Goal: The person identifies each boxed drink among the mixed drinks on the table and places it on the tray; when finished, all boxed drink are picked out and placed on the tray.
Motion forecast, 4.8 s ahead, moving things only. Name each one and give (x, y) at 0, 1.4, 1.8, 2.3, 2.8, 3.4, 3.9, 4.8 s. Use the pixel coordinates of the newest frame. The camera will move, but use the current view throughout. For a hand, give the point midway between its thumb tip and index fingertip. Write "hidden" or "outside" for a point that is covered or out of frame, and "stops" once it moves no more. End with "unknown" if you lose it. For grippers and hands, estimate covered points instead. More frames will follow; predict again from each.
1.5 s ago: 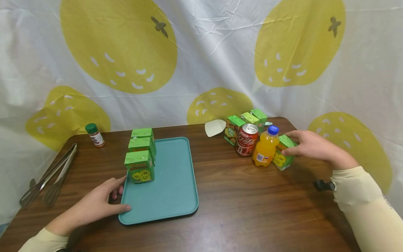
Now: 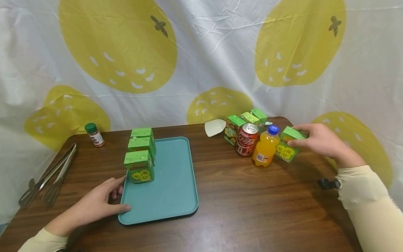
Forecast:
green chrysanthemum tea carton: (289, 145) (284, 110) (264, 103) (234, 110) (205, 124) (186, 135) (178, 137) (172, 139)
right hand: (286, 135) (283, 106) (264, 99) (234, 105) (207, 117) (186, 128) (177, 131) (171, 133)

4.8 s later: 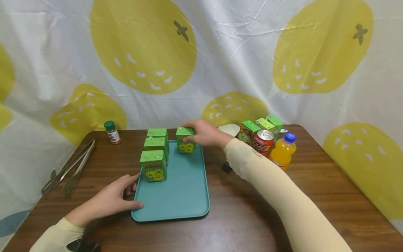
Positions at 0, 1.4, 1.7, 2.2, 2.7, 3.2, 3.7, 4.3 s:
right hand: (185, 134) (184, 129) (184, 129) (192, 126) (202, 123) (215, 116) (244, 111) (270, 110)

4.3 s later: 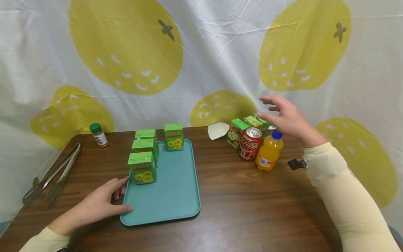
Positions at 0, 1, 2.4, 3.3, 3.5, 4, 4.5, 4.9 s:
right hand: (258, 108) (264, 113) (260, 117) (261, 121) (261, 121) (261, 121) (262, 121) (268, 115)

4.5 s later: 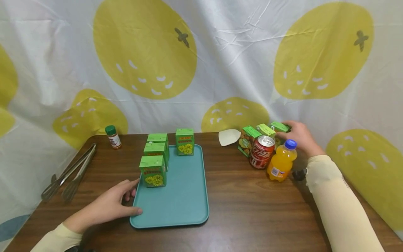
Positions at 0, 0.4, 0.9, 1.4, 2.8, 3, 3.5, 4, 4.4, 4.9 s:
green tea carton with straw: (280, 130) (285, 128) (288, 119) (285, 112) (219, 140) (212, 142) (198, 149) (189, 152) (187, 153) (185, 153)
right hand: (274, 129) (281, 123) (286, 113) (285, 108) (219, 133) (212, 136) (197, 141) (189, 144) (187, 144) (184, 145)

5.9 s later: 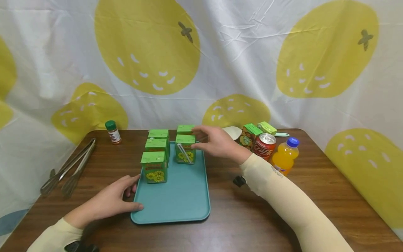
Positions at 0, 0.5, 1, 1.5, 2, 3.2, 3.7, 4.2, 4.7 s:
right hand: (194, 137) (208, 134) (230, 127) (254, 115) (270, 110) (265, 120) (261, 124) stops

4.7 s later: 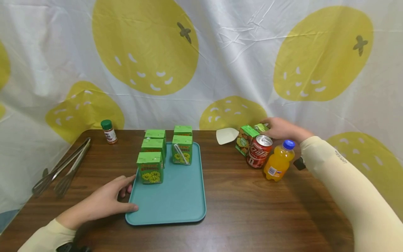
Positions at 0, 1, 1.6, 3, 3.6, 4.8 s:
pale green and white drink carton: (261, 129) (263, 130) (265, 129) (254, 117) (225, 134) (187, 160)
right hand: (258, 128) (260, 130) (265, 127) (257, 111) (227, 128) (188, 151)

